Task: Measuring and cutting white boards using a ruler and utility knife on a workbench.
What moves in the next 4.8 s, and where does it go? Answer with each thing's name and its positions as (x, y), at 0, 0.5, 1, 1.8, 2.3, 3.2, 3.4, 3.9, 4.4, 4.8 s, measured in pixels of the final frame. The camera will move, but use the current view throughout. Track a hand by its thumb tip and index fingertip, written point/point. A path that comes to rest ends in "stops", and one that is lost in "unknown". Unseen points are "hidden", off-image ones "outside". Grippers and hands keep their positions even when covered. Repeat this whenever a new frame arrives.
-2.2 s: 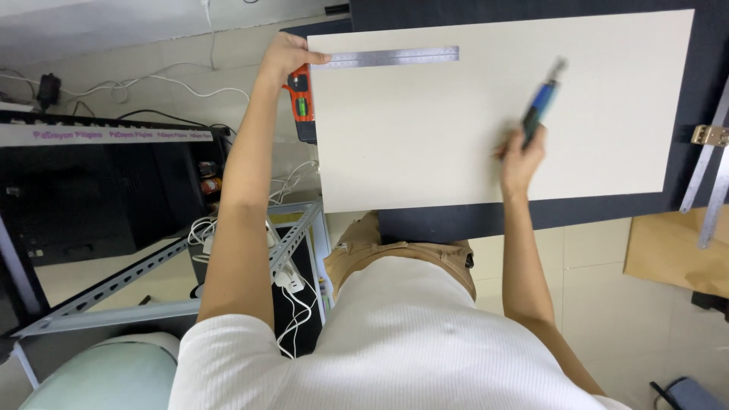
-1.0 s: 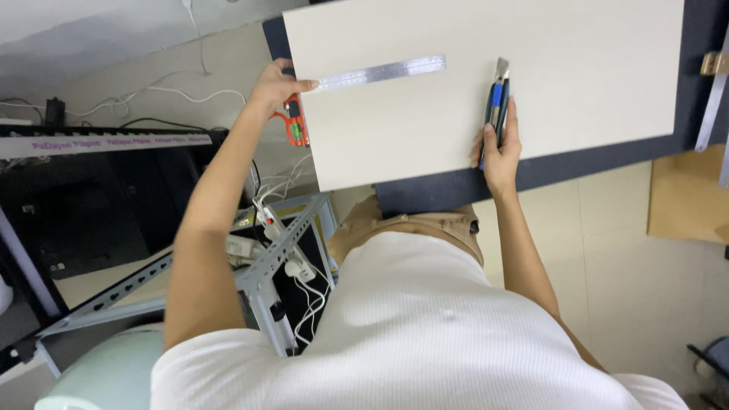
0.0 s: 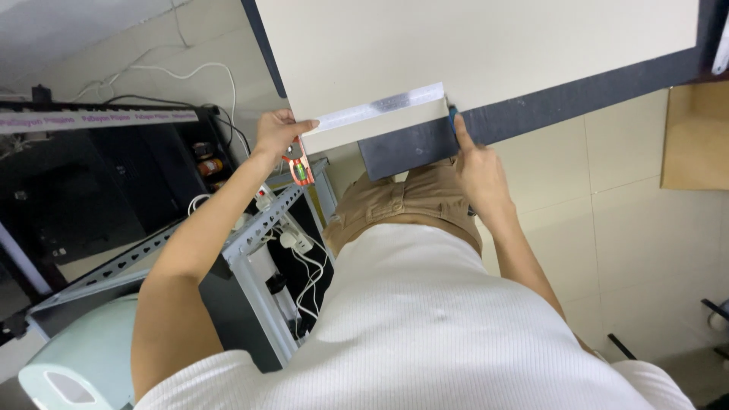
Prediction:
orange combination square: (323, 134) (319, 136) (303, 122) (283, 85) (303, 38) (317, 11) (316, 14) outside (317, 90) (332, 138)
blue utility knife: (454, 118) (537, 107) (557, 55) outside outside outside outside (530, 39) (529, 47) (509, 73)
large white board: (484, 34) (478, 18) outside (526, 42) (514, 38) (517, 40) (517, 40) (506, 27) (493, 37) (491, 38)
left hand: (318, 124)/(308, 121) (312, 128)/(303, 122) (287, 119)/(279, 110) (270, 74)/(263, 62) (298, 28)/(286, 6) outside/(294, 2) outside/(292, 1) outside (309, 78)/(272, 50) (327, 130)/(299, 104)
right hand: (465, 152)/(456, 118) (507, 104)/(515, 107) (504, 44)/(542, 42) outside outside (474, 39)/outside (480, 28)/outside (489, 77)/(551, 28) (483, 92)/(548, 43) (491, 101)/(526, 66)

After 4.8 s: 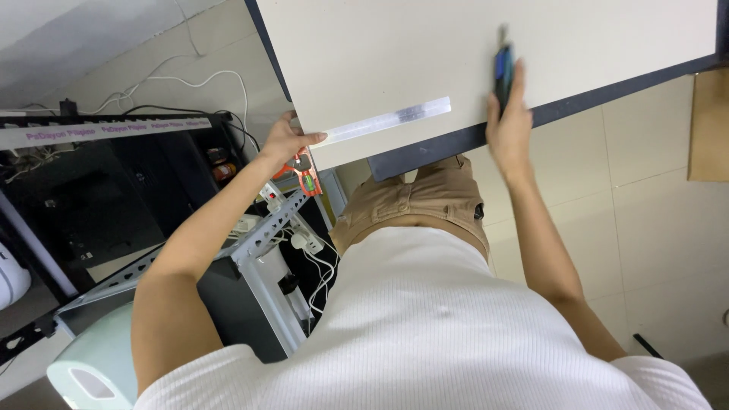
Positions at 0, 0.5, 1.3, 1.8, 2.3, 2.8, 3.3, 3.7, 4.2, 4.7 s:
orange combination square: (330, 143) (334, 151) (335, 152) (318, 153) (439, 30) outside outside outside stops
blue utility knife: (503, 73) (469, 126) (460, 128) (512, 144) (546, 85) outside outside outside outside (606, 33)
large white board: (490, 46) (490, 46) (490, 46) (490, 46) (490, 46) (490, 46) (453, 26) (436, 22) outside outside
left hand: (325, 137)/(298, 111) (327, 141)/(309, 120) (330, 144)/(318, 135) (315, 142)/(291, 116) (434, 29)/(430, 27) outside (364, 57)/(322, 61) (337, 131)/(328, 143) (354, 115)/(322, 111) (511, 11)/outside
right hand: (486, 102)/(520, 65) (468, 156)/(475, 124) (471, 161)/(464, 128) (507, 169)/(517, 141) (524, 122)/(536, 92) outside outside outside (694, 30)/outside (590, 65)/(607, 42)

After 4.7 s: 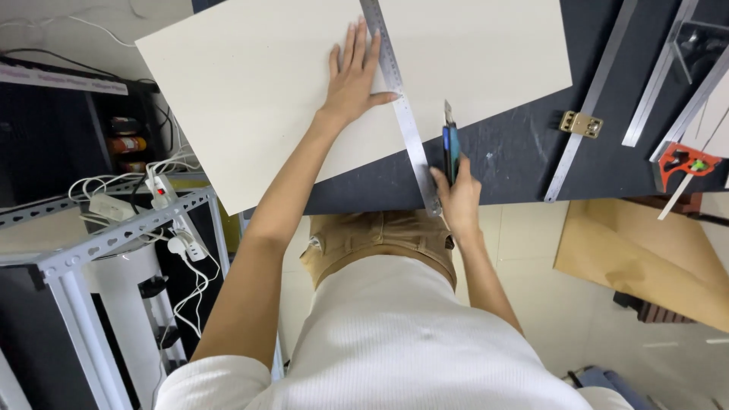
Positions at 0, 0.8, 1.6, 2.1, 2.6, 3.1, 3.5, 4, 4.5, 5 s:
blue utility knife: (451, 148) (429, 145) (425, 135) (431, 141) (436, 134) outside (407, 69) outside (393, 13) (431, 82)
left hand: (397, 99)/(377, 33) (397, 115)/(369, 33) stops
right hand: (435, 170)/(452, 155) (435, 172)/(438, 141) (449, 175)/(431, 133) (451, 180)/(431, 137) (450, 144)/(434, 112) outside (422, 111)/(407, 63) (412, 12)/outside (405, 45)/outside (450, 101)/(427, 71)

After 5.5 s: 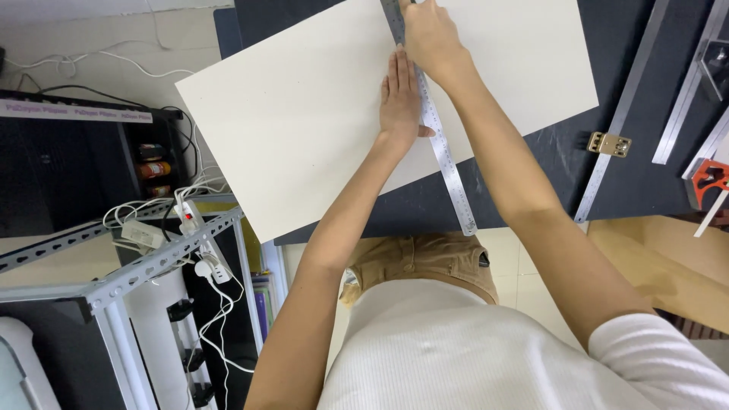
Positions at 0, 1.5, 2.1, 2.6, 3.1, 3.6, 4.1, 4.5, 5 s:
blue utility knife: hidden (385, 183) (381, 203) (379, 204) (375, 197) (385, 200) (384, 197) (384, 200) (338, 74)
long steel ruler: (427, 100) (303, 143) (308, 149) (318, 145) (352, 147) (348, 131) stops
left hand: (430, 137)/(407, 59) (319, 174)/(281, 105) (320, 175)/(285, 110) (332, 172)/(293, 108) (359, 167)/(324, 100) (362, 166)/(324, 92) (363, 167)/(326, 91) (364, 167)/(324, 92) (358, 168)/(330, 93)
right hand: (418, 39)/outside (397, 210)/(391, 184) (392, 232)/(388, 207) (393, 234)/(386, 203) (405, 240)/(383, 200) (407, 242)/(385, 200) (406, 242)/(385, 200) (404, 243)/(384, 200) (347, 94)/(334, 75)

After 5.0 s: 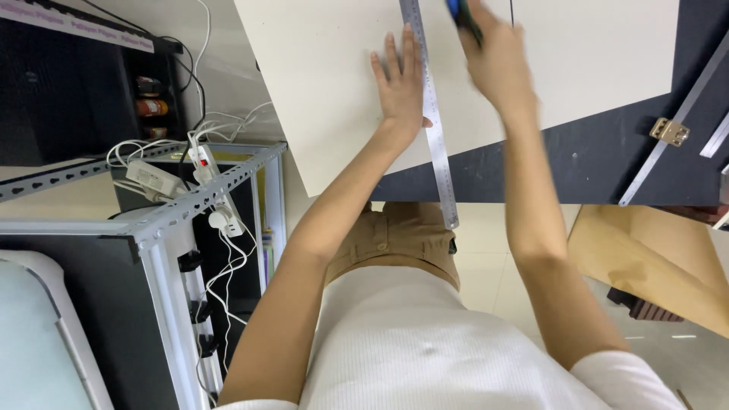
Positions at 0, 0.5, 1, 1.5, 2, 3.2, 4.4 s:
blue utility knife: (462, 16) (424, 3) (464, 182) outside (459, 194) (457, 178) (687, 20)
large white board: (378, 74) (378, 74) (378, 74) (378, 74) (378, 74) (378, 74) outside
white board panel: (598, 48) (598, 48) (598, 48) (598, 48) (598, 48) (598, 48) (607, 9)
left hand: (426, 128)/(416, 40) (427, 130)/(420, 43) (423, 124)/(414, 39) (424, 128)/(416, 41) (425, 126)/(415, 39) (430, 124)/(418, 37) (358, 67)/(321, 55)
right hand: (467, 41)/(456, 16) (445, 24)/(434, 12) (479, 192)/(466, 162) (434, 10)/outside (479, 223)/(466, 190) (487, 220)/(466, 175) (644, 65)/(677, 48)

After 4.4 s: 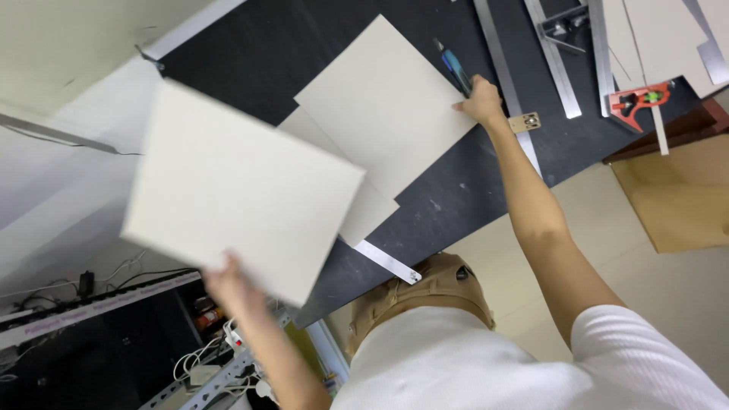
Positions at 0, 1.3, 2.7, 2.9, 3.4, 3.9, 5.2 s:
blue utility knife: (454, 68) (343, 167) outside (632, 13) hidden hidden (538, 100)
large white board: (237, 188) (237, 241) (308, 170) (314, 145) (316, 148) (292, 150) (371, 81)
white board panel: (387, 105) hidden (322, 263) (322, 236) (326, 220) (322, 219) hidden
narrow white board offcut: (353, 199) (324, 170) (631, 21) (624, 7) stops
stack of white boards: hidden outside outside outside outside outside (421, 83)
left hand: (233, 244)/(214, 249) (259, 276)/(237, 262) (277, 212)/(269, 192) (280, 186)/(274, 170) (286, 177)/(276, 175) (272, 188)/(263, 187) (348, 147)/(314, 147)
right hand: (456, 104)/(469, 82) (372, 192)/(363, 183) (698, 14)/outside (622, 45)/(638, 35) outside outside (446, 116)/(481, 95)

